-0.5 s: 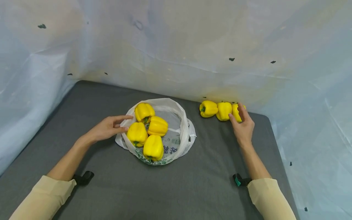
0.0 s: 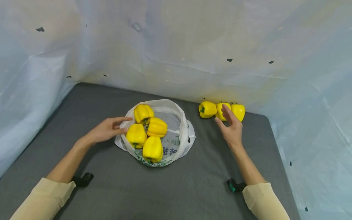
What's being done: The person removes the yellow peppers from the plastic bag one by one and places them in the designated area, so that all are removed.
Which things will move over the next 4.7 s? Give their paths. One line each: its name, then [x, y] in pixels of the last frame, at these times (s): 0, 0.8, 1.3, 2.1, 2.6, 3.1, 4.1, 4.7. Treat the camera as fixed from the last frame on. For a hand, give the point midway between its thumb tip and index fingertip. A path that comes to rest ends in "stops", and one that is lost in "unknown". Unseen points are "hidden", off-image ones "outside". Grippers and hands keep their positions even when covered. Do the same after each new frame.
yellow bell pepper: [157, 128] [157, 128] [157, 128] [157, 128] [157, 128] [156, 127] [169, 123] [181, 122]
right hand: [218, 112] [197, 120] [185, 122] [166, 123] [158, 124] [155, 125] [170, 120] [181, 120]

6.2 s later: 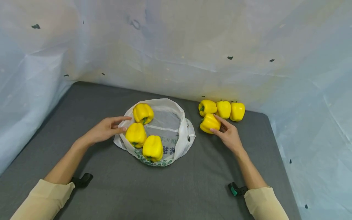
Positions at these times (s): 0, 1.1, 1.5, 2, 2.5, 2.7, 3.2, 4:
right hand: [211, 122] [217, 122] [218, 122] [221, 121] [220, 119] [216, 120] [199, 126] [175, 136]

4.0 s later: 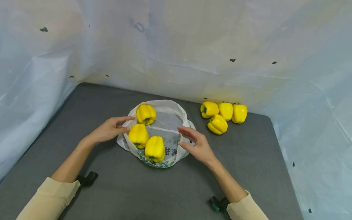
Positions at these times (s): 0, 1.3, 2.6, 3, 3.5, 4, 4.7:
yellow bell pepper: [155, 149] [153, 150] [178, 134] [188, 132] [201, 125] [213, 123] [230, 124]
right hand: [178, 137] [151, 150] [177, 134] [188, 131] [201, 126] [214, 123] [233, 123]

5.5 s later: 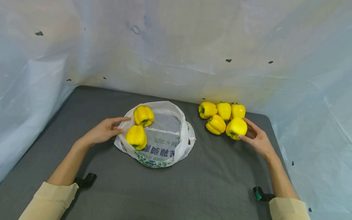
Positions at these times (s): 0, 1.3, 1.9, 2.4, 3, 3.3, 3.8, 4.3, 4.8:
right hand: [239, 127] [239, 128] [234, 122] [219, 120] [200, 119] [191, 119] [177, 118] [162, 117] [150, 115]

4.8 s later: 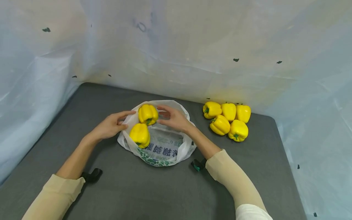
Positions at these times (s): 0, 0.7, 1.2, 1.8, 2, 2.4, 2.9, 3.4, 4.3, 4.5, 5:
yellow bell pepper: [148, 114] [148, 114] [149, 116] [157, 115] [160, 113] [168, 113] [179, 113] [186, 117] [205, 128] [209, 132] [213, 138]
right hand: [154, 114] [148, 112] [148, 113] [156, 111] [159, 110] [167, 110] [179, 109] [185, 114] [204, 127] [209, 130] [214, 136]

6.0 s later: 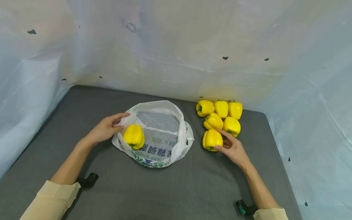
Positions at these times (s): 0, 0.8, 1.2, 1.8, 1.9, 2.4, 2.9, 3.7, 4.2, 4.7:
right hand: [215, 138] [217, 137] [219, 136] [215, 128] [212, 128] [196, 128] [178, 128] [151, 130] [139, 133] [131, 136]

